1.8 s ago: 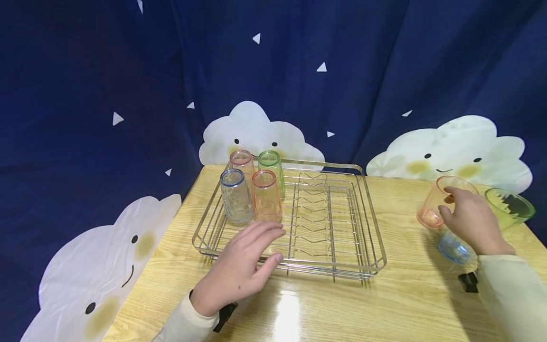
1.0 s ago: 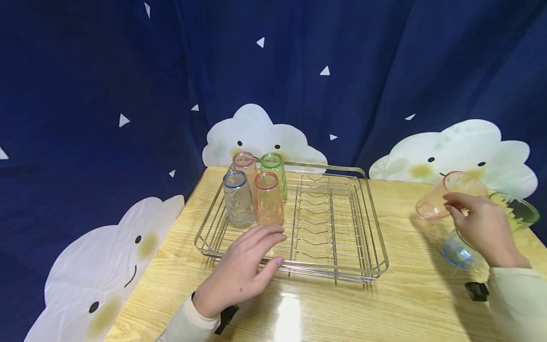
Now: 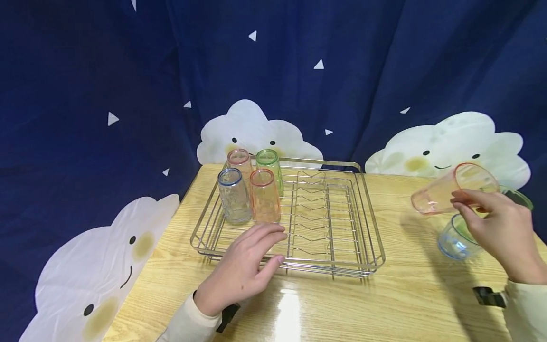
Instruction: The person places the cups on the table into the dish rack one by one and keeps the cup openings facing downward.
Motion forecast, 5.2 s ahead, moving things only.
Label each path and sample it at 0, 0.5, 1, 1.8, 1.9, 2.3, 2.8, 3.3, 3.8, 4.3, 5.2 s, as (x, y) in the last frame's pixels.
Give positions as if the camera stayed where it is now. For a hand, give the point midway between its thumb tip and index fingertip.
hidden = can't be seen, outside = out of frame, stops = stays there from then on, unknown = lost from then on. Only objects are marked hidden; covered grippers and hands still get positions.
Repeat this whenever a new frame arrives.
tall orange plastic cup: (451, 190) (446, 188) (434, 189) (379, 212) (373, 214) (354, 225) (339, 233) (331, 234) (325, 234) (321, 233) (270, 213)
left hand: (288, 245) (287, 245) (287, 242) (288, 239) (287, 239) (289, 237) (295, 245) (297, 249) (296, 243) (296, 241) (251, 217)
right hand: (460, 198) (462, 195) (460, 202) (408, 230) (401, 233) (385, 244) (371, 251) (364, 254) (356, 254) (349, 252) (357, 244)

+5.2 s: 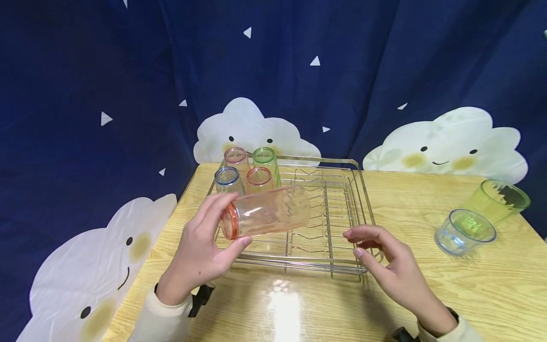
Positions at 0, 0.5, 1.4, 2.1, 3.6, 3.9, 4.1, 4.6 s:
tall orange plastic cup: (267, 212) (233, 209) (224, 226) stops
left hand: (248, 217) (218, 209) (221, 212) (223, 208) (243, 219) (243, 220) (243, 222) (248, 225)
right hand: (354, 242) (372, 242) (377, 247) (382, 245) (526, 189) (514, 192) (516, 194) (502, 199)

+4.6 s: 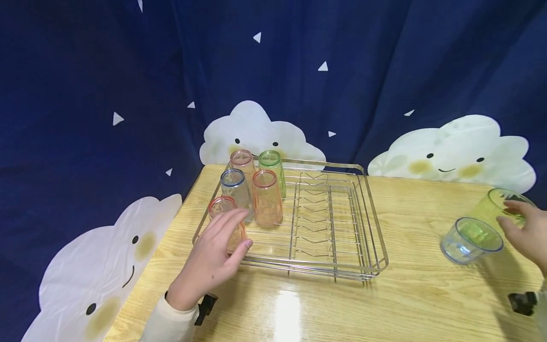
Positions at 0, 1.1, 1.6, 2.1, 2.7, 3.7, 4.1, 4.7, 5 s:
tall green plastic cup: (497, 211) (510, 208) (511, 186) (486, 184) (432, 191) (361, 216) (344, 220) (329, 225) (325, 226)
left hand: (253, 226) (258, 232) (259, 233) (264, 232) (266, 233) (272, 231) (277, 232) (292, 238) (295, 238)
right hand: (509, 208) (521, 208) (522, 190) (504, 193) (451, 204) (392, 224) (380, 231) (364, 238) (362, 243)

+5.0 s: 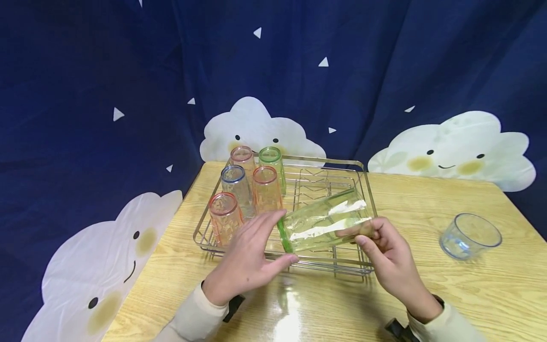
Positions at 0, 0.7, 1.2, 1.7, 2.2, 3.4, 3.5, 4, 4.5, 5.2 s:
tall green plastic cup: (325, 221) (312, 225) (280, 215) (269, 217) (265, 227) (265, 226) stops
left hand: (295, 234) (289, 231) (265, 216) (264, 211) (266, 214) (267, 210) (267, 210) (263, 211) (265, 218) (276, 231)
right hand: (362, 238) (347, 241) (388, 229) (421, 229) (420, 229) (423, 232) (422, 233) (424, 234) (433, 228) (459, 226)

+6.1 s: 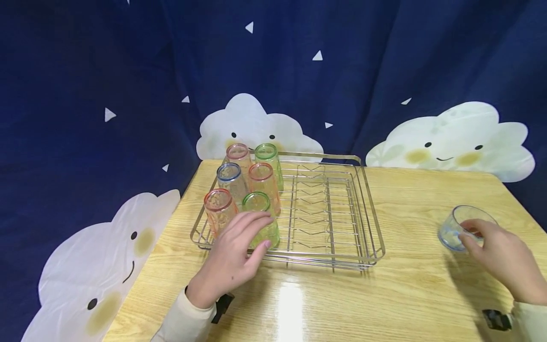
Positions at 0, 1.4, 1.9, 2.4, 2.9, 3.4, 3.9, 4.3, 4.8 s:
short blue plastic cup: (466, 228) (463, 218) (456, 207) (438, 207) (396, 213) (360, 222) (334, 230) (332, 233) (336, 228)
left hand: (274, 230) (276, 231) (278, 232) (282, 234) (290, 234) (300, 235) (311, 237) (319, 237) (325, 232)
right hand: (463, 229) (467, 222) (461, 217) (448, 226) (414, 233) (386, 240) (366, 249) stops

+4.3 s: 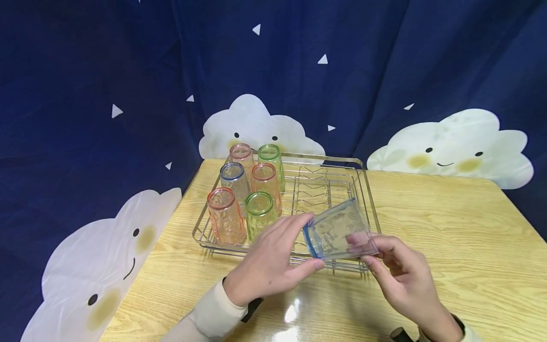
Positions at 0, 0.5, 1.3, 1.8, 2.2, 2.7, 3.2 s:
short blue plastic cup: (338, 233) (342, 228) (348, 180) (346, 178) (345, 179) (345, 187) hidden
left hand: (322, 238) (328, 233) (344, 170) (352, 167) (349, 168) (347, 173) unknown
right hand: (363, 251) (366, 249) (386, 247) (384, 250) (384, 253) (387, 257) unknown

